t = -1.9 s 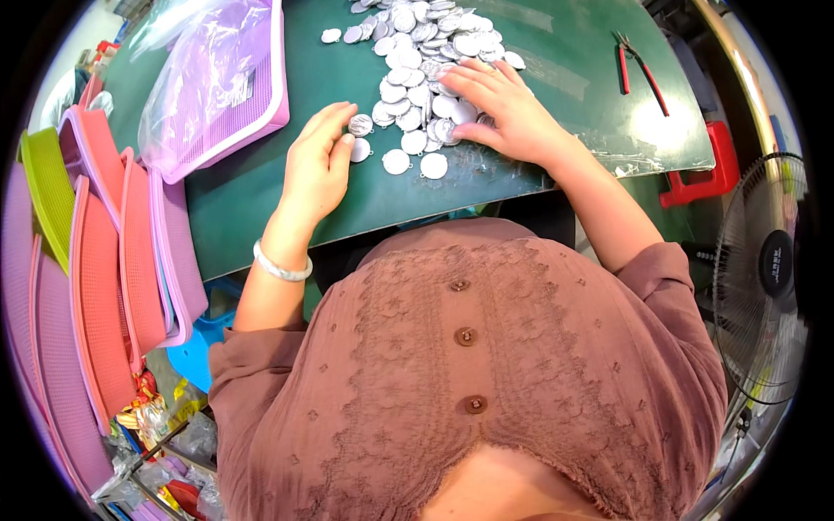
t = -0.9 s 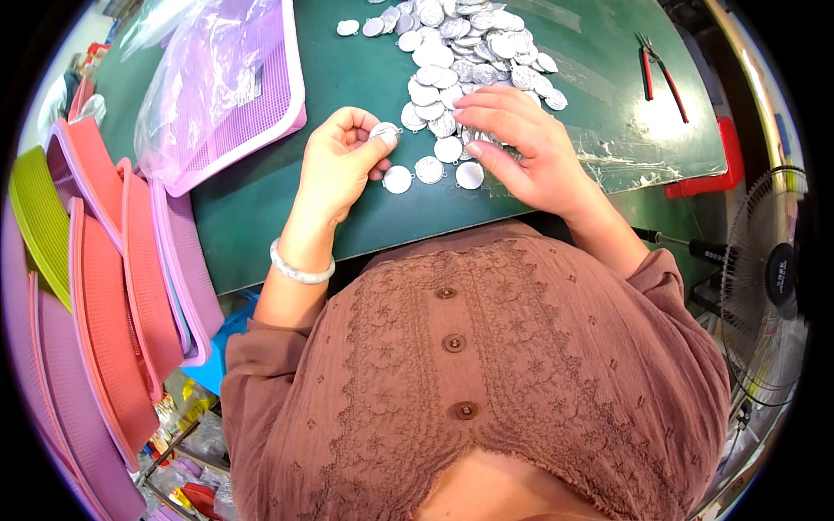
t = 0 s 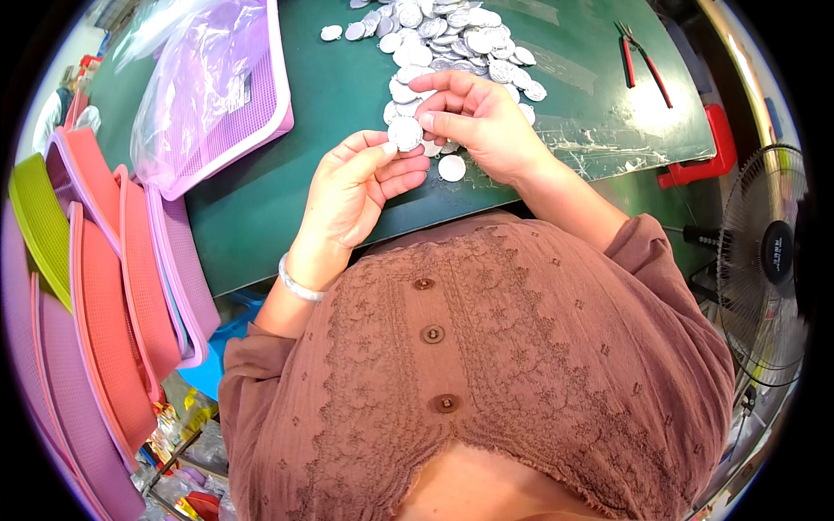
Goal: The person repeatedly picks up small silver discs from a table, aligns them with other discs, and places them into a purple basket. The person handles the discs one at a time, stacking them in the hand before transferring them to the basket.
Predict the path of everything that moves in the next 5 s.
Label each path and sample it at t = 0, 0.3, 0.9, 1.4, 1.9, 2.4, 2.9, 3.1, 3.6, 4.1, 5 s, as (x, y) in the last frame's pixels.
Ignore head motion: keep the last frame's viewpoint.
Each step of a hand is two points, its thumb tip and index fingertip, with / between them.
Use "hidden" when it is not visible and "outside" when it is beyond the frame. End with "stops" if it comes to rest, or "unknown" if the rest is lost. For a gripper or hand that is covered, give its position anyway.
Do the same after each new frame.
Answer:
small silver disc: (405, 133) (404, 132) (406, 132) (406, 132) (405, 133) (403, 132) (400, 134) (399, 134) (393, 140) (380, 151) (359, 170)
small silver disc: (384, 178) (384, 178) (384, 178) (384, 178) (384, 178) (384, 178) (384, 178) (384, 178) (384, 178) (381, 174) (399, 149)
left hand: (387, 142)/(395, 137) (386, 141)/(397, 136) (383, 139)/(396, 137) (377, 135)/(394, 135) (382, 138)/(395, 136) (377, 137)/(391, 133) (388, 146)/(372, 104) (387, 145)/(371, 106) (383, 149)/(366, 106) (380, 187)/(376, 154) (394, 152)/(390, 143)
right hand: (425, 117)/(411, 91) (425, 117)/(413, 91) (424, 116)/(410, 88) (424, 116)/(410, 88) (423, 115)/(411, 86) (422, 120)/(407, 91) (426, 138)/(412, 78) (424, 139)/(412, 81) (422, 143)/(407, 96) (423, 150)/(405, 126) (421, 148)/(404, 115)

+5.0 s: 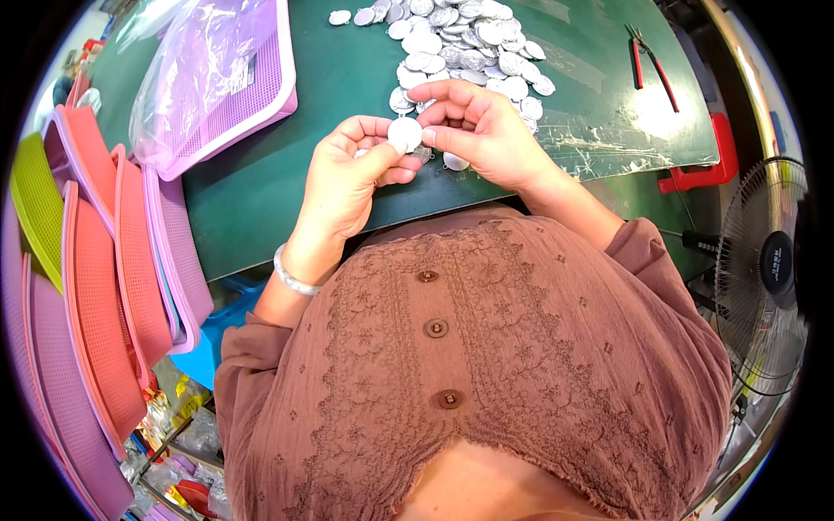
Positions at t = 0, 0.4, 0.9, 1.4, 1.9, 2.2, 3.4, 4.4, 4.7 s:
small silver disc: (362, 155) (369, 163) (378, 173) (377, 176) (359, 152) (360, 154) (378, 172) (384, 174) (384, 177)
left hand: (400, 138)/(396, 128) (395, 133)/(403, 130) (391, 131)/(402, 129) (390, 132)/(400, 127) (393, 133)/(389, 109) (397, 136)/(381, 100) (394, 129)/(400, 122) (396, 135)/(414, 129) (397, 140)/(415, 132)
right hand: (427, 135)/(412, 101) (429, 135)/(413, 101) (431, 133)/(415, 101) (433, 129)/(420, 91) (431, 133)/(421, 82) (429, 136)/(419, 85) (434, 122)/(419, 88) (424, 109)/(408, 79) (425, 111)/(409, 79)

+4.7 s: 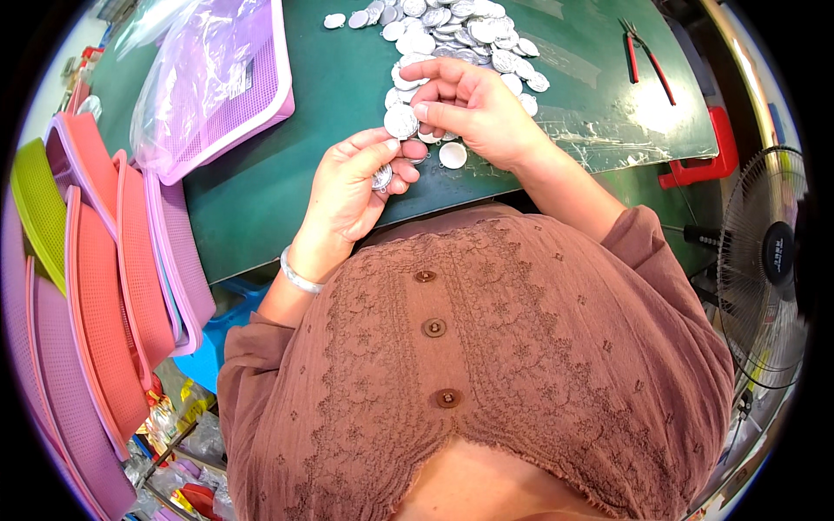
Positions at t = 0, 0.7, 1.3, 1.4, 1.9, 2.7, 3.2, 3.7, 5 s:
small silver disc: (401, 121) (393, 141) (386, 155) (385, 158) (380, 170) (380, 169) (379, 169) (377, 166) hidden
small silver disc: (418, 155) (415, 154) (413, 153) (413, 152) (401, 123) (406, 125) (406, 127) (403, 131) hidden
left hand: (392, 139)/(411, 132) (359, 121)/(397, 112) (378, 144)/(382, 134) (387, 145)/(390, 137) (391, 131)/(397, 129) (378, 123)/(407, 132) (378, 124)/(404, 134) (384, 129)/(397, 112) (407, 139)/(403, 122)
right hand: (419, 110)/(403, 80) (423, 128)/(402, 89) (426, 155)/(394, 123) (424, 154)/(390, 121) (422, 129)/(409, 69) (423, 112)/(414, 69) (426, 109)/(412, 73) (425, 132)/(408, 73) (428, 119)/(405, 82)

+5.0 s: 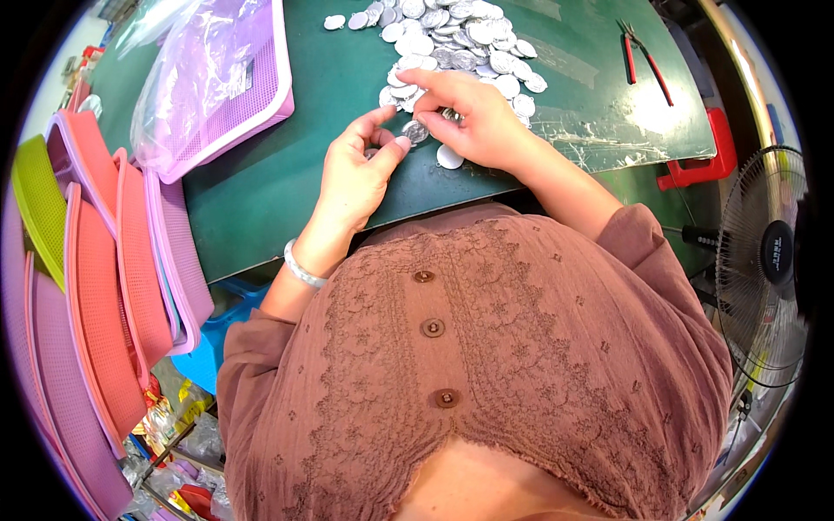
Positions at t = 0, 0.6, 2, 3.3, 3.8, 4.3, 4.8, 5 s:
small silver disc: (414, 132) (409, 129) (365, 160) (383, 174) (381, 172) hidden hidden hidden
small silver disc: (450, 156) (450, 156) (450, 156) (419, 138) (418, 137) (408, 141) (347, 141) (264, 101)
left hand: (405, 139)/(400, 122) (391, 135)/(404, 132) (366, 130)/(382, 131) (397, 139)/(407, 142) (391, 134)/(404, 139) (391, 143)/(398, 123) (344, 120)/(351, 100) (260, 73)/(270, 55)
right hand: (426, 119)/(402, 83) (432, 117)/(413, 73) (466, 159)/(436, 118) (440, 121)/(425, 88) (441, 129)/(425, 86) (453, 109)/(437, 67) (446, 104)/(425, 65) (450, 100)/(430, 59)

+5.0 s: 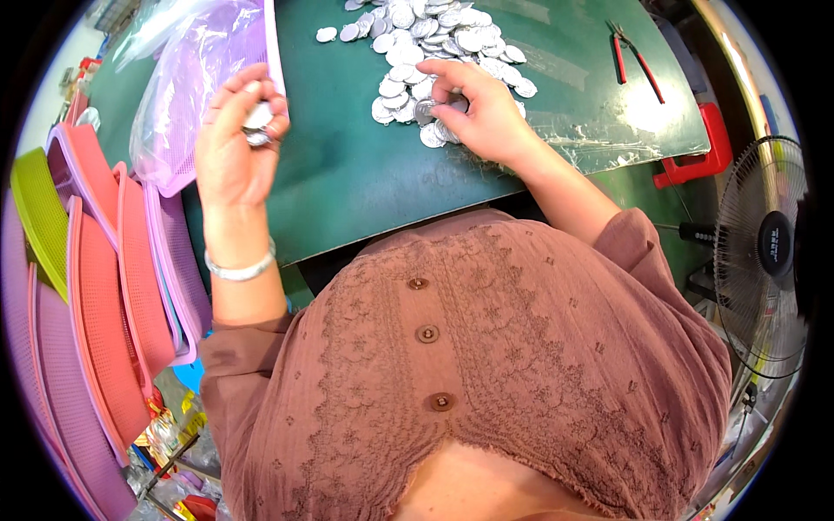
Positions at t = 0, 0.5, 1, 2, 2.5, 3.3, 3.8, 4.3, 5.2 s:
clear plastic bag: (186, 83) (194, 65) (184, 76) (138, 60) (167, 69) (203, 76) (199, 75) (219, 78) (224, 108)
small silver disc: (457, 103) (443, 101) (332, 9) (240, 23) (185, 43) (256, 23) (190, 39) (231, 42) (313, 58)
left hand: (254, 87)/(263, 70) (167, 97)/(172, 91) (149, 156)/(128, 149) (91, 88)/(102, 62) (172, 42)/(171, 40) (170, 48)/(162, 55) (227, 87)/(231, 71) (204, 77)/(215, 96) (205, 58)/(215, 46)
right hand: (441, 109)/(420, 69) (450, 102)/(440, 63) (337, 2)/outside (192, 14)/(153, 32) (190, 40)/(152, 56) (272, 17)/outside (187, 35)/(150, 48) (241, 20)/(237, 30) (320, 57)/(254, 6)

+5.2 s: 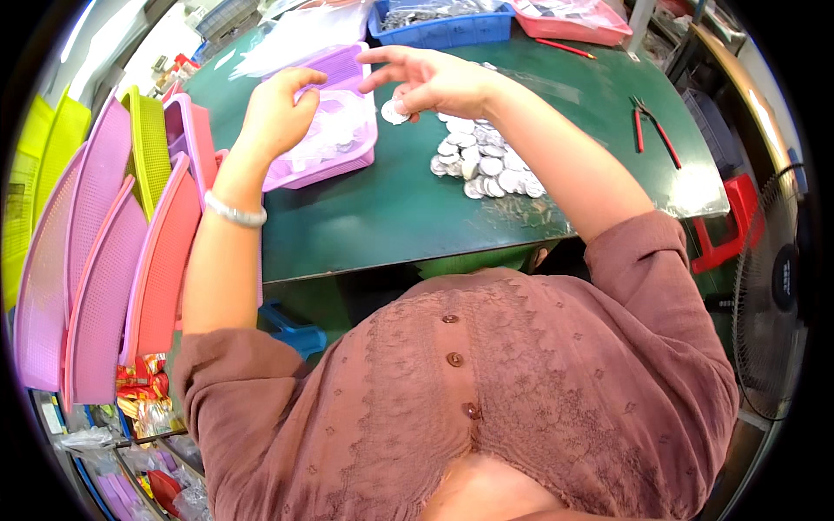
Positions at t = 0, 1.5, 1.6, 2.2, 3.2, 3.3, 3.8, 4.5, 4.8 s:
clear plastic bag: (326, 133) (314, 121) stops
small silver disc: (395, 112) (475, 167) (474, 165) (467, 164) hidden hidden (454, 196) (457, 196) (461, 184)
left hand: (321, 93)/(327, 87) (458, 163)/(467, 165) (458, 162)/(467, 163) (459, 165)/(461, 145) (466, 167)/(470, 160) (470, 166)/(473, 162) (466, 168)/(468, 165) (456, 160)/(473, 167) (462, 172)/(470, 154)
right hand: (399, 112)/(360, 66) (490, 159)/(484, 136) (489, 158)/(483, 134) (497, 157)/(493, 124) (501, 160)/(491, 129) (495, 158)/(480, 129) (495, 158)/(489, 130) (491, 163)/(489, 126) (492, 169)/(489, 125)

